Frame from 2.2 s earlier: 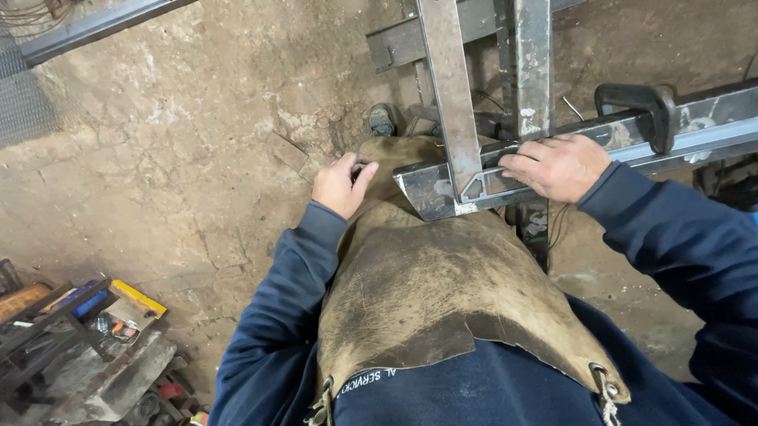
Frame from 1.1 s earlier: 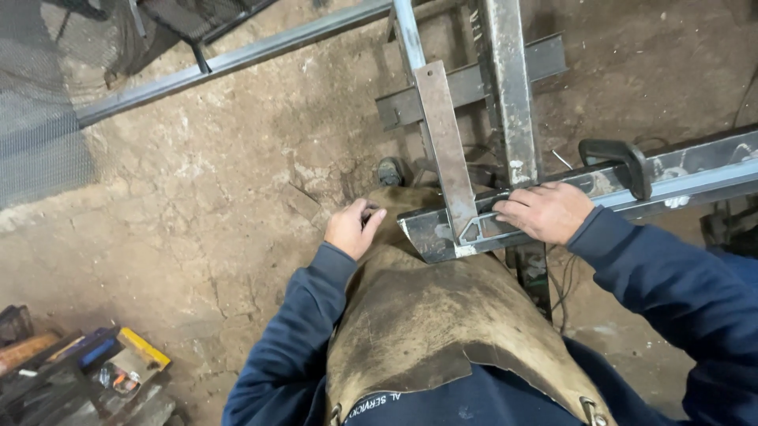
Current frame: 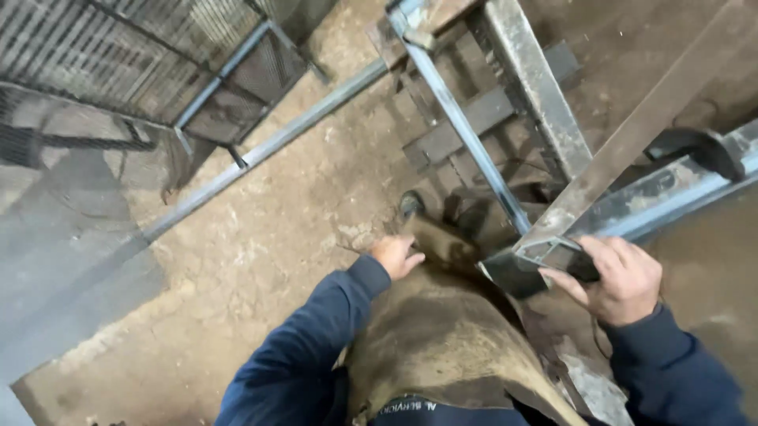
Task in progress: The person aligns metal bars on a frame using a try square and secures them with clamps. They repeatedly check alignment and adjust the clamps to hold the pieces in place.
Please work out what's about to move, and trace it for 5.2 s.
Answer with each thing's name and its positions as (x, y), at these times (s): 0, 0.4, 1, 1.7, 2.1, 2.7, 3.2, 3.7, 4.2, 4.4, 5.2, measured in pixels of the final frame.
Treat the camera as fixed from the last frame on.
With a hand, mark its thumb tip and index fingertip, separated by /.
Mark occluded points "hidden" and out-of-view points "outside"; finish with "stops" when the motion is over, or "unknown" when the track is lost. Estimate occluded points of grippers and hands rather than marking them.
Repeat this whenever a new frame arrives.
steel try square: (598, 175) (528, 104) (459, 8) outside outside outside outside outside (392, 176) (391, 251) (419, 367)
left hand: (422, 258)/(413, 245) (379, 219)/(375, 209) (368, 35)/(374, 5) (370, 21)/(382, 5) (366, 22)/(381, 8) (367, 33)/(381, 14) (364, 37)/(373, 22) (355, 44)/(382, 2) (324, 71)/(361, 49) (239, 263)/(287, 280) (425, 368)/(451, 365)
right hand: (546, 267)/(579, 235) (474, 193)/(501, 151) (402, 93)/(437, 64) (406, 50)/(436, 24) (403, 49)/(434, 25) (397, 43)/(430, 25) (399, 48)/(431, 26) (389, 63)/(431, 43) (338, 201)/(366, 201) (336, 267)/(362, 272) (388, 350)/(396, 363)

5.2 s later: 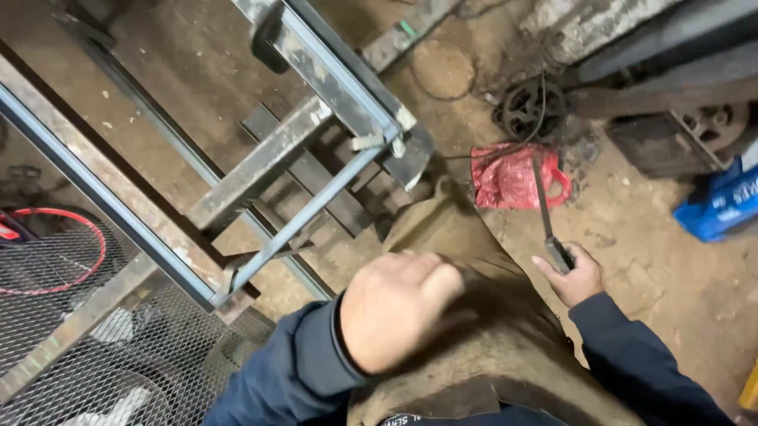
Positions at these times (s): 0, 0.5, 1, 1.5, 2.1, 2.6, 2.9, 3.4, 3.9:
steel try square: (547, 225) outside outside outside outside (270, 183) (274, 185) (269, 170) (269, 170)
left hand: (459, 308)/(449, 285) (498, 110)/(467, 81) (503, 14)/outside outside outside (500, 74)/(484, 92) (494, 95)/(477, 111) (485, 61)/(466, 80) outside
right hand: (534, 260)/(550, 247) (544, 27)/(559, 26) outside outside outside (320, 156)/(289, 164) (322, 155)/(294, 165) (333, 97)/(308, 92) outside

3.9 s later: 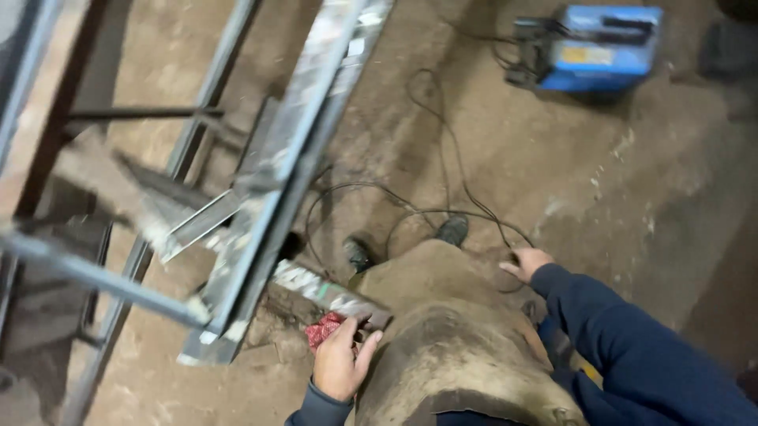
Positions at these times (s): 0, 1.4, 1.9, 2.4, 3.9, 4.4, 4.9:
left hand: (378, 336)/(366, 317) outside (716, 138)/(711, 127) unknown
right hand: (499, 266)/(511, 254) (519, 269)/(514, 278) (622, 295)/(616, 298) outside outside outside outside

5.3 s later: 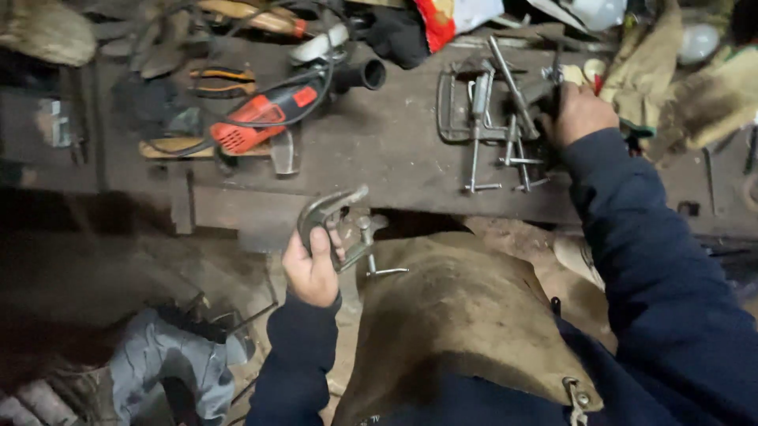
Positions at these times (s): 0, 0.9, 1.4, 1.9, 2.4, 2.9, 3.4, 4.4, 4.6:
grey metal C-clamp: (320, 222) outside outside outside outside outside outside outside outside
grey-green metal C-clamp: (550, 97) (440, 376) outside outside outside outside outside outside outside
left hand: (319, 236)/(330, 228) outside/(326, 407) outside outside outside outside outside outside outside

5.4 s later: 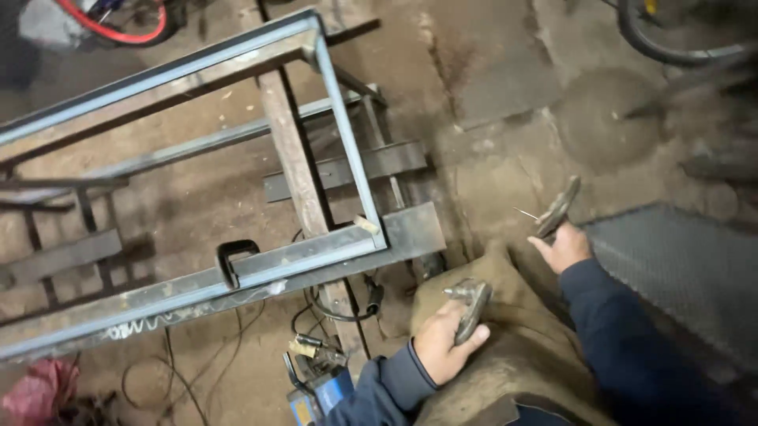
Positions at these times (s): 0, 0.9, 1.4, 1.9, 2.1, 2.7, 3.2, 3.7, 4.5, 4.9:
grey metal C-clamp: (471, 310) outside outside outside outside outside outside outside outside outside
grey-green metal C-clamp: (558, 209) outside outside outside outside outside outside outside outside outside
left hand: (484, 331)/(473, 315) outside outside outside outside outside outside outside outside outside
right hand: (529, 239)/(541, 219) outside outside outside outside outside outside outside outside outside

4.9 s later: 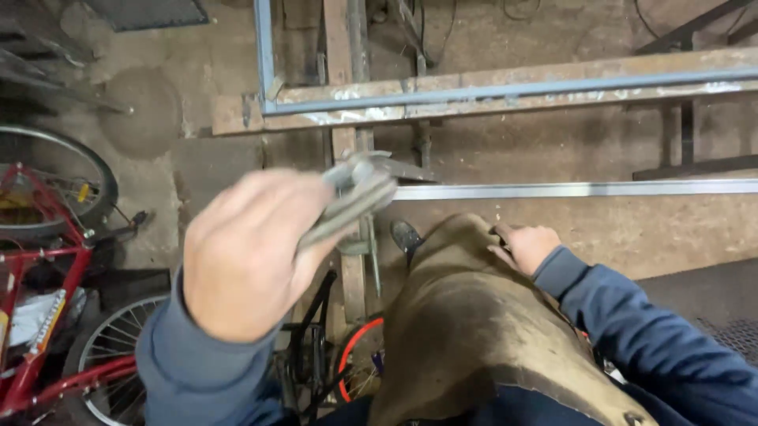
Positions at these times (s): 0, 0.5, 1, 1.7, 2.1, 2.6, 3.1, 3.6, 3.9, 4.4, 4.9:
grey metal C-clamp: (352, 204) outside (444, 65) (445, 79) (443, 89) (442, 89) (442, 91) (447, 93) (448, 94) hidden hidden
left hand: (344, 219)/(322, 192) outside (441, 39)/(447, 35) (443, 63)/(447, 59) (443, 70)/(443, 63) (442, 66)/(443, 62) (447, 67)/(444, 63) (454, 70)/(452, 66) (455, 68)/(453, 65) (449, 67)/(448, 62) (449, 67)/(447, 63)
right hand: (490, 251)/(497, 233) (507, 207)/(517, 201) (440, 102)/(448, 76) unknown

